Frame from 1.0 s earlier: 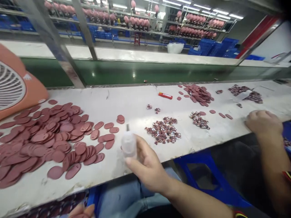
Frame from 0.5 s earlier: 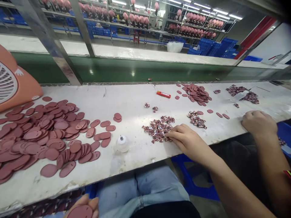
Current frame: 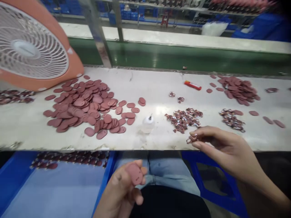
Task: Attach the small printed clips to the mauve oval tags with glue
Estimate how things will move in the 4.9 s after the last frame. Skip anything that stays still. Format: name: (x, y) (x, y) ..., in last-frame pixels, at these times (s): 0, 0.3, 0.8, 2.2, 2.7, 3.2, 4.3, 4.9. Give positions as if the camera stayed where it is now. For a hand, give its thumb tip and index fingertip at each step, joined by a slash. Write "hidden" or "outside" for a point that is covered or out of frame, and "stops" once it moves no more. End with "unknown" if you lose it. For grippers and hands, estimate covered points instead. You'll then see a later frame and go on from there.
mauve oval tag: hidden (141, 184) (139, 185) (138, 201) (136, 208) (129, 190) (121, 178) (116, 163)
small printed clip: (192, 139) (155, 172) (145, 182) hidden hidden hidden (121, 182) (113, 174)
right hand: (192, 140)/(189, 137) (156, 180)/(149, 174) (149, 185)/(141, 186) unknown

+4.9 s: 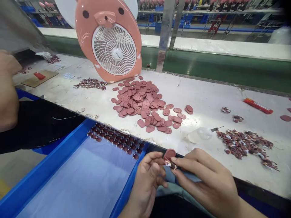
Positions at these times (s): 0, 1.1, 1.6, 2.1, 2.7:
clear glue bottle with needle tip: (200, 135) (200, 135) (200, 135) (200, 135) (196, 155)
mauve oval tag: (170, 156) (100, 144) (101, 144) (104, 140) (104, 140)
small printed clip: (170, 164) (96, 145) (98, 143) (102, 138) (102, 138)
left hand: (156, 163)/(163, 155) (100, 143)/(98, 142) (102, 141)/(98, 139) (144, 145)/(142, 127) (172, 164)/(164, 157)

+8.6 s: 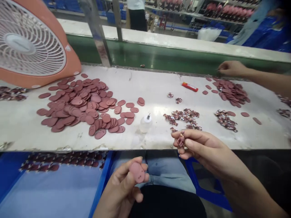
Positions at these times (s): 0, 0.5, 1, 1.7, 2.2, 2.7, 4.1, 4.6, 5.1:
mauve oval tag: (137, 172) (140, 184) (140, 183) (140, 179) (139, 177) (139, 175) (125, 191) (119, 183) (111, 175)
small printed clip: (181, 141) (147, 178) (144, 181) (142, 181) (142, 180) (142, 179) (132, 210) (117, 189) (118, 162)
left hand: (137, 168)/(138, 160) (136, 181)/(148, 172) (138, 179)/(147, 174) (137, 178)/(145, 171) unknown
right hand: (182, 139)/(174, 137) (151, 183)/(145, 184) (147, 184)/(142, 186) (145, 186)/(139, 193) unknown

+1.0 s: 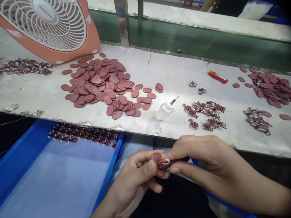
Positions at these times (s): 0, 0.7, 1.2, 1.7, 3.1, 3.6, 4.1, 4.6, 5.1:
mauve oval tag: (159, 164) (158, 160) (157, 159) (157, 157) (148, 169) (138, 160) (125, 152) hidden hidden
small printed clip: (165, 163) (164, 163) (163, 162) (163, 161) (158, 187) (139, 165) (138, 141) (133, 148) (144, 152)
right hand: (169, 166)/(164, 167) (168, 168)/(161, 173) unknown

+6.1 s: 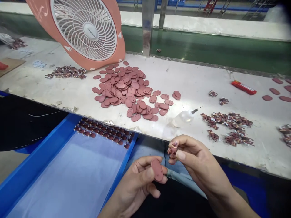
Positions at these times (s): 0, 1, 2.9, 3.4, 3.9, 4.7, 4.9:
mauve oval tag: (157, 170) (155, 172) (162, 194) (162, 196) (157, 171) (154, 163) (152, 163)
small printed clip: (173, 150) (163, 172) hidden hidden (164, 185) (157, 166) (155, 165)
left hand: (154, 168)/(159, 160) (152, 172)/(160, 163) (169, 205)/(164, 184) (170, 210)/(164, 186) (160, 178)/(159, 163) (149, 162)/(155, 161) (147, 160)/(154, 161)
right hand: (173, 151)/(172, 148) (169, 173)/(162, 173) unknown

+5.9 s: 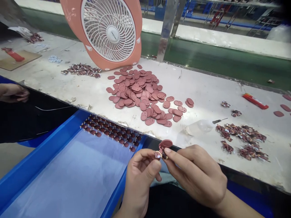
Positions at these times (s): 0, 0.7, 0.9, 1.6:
mauve oval tag: (166, 144) (99, 143) (99, 142) (101, 139)
small printed clip: (160, 154) (95, 145) (95, 144) (97, 141)
left hand: (159, 159)/(156, 155) (103, 140)/(102, 139) (100, 140)/(98, 139) (102, 138)/(98, 137)
right hand: (172, 159)/(167, 151) (175, 171)/(168, 170) (176, 172)/(171, 167) (179, 167)/(173, 162)

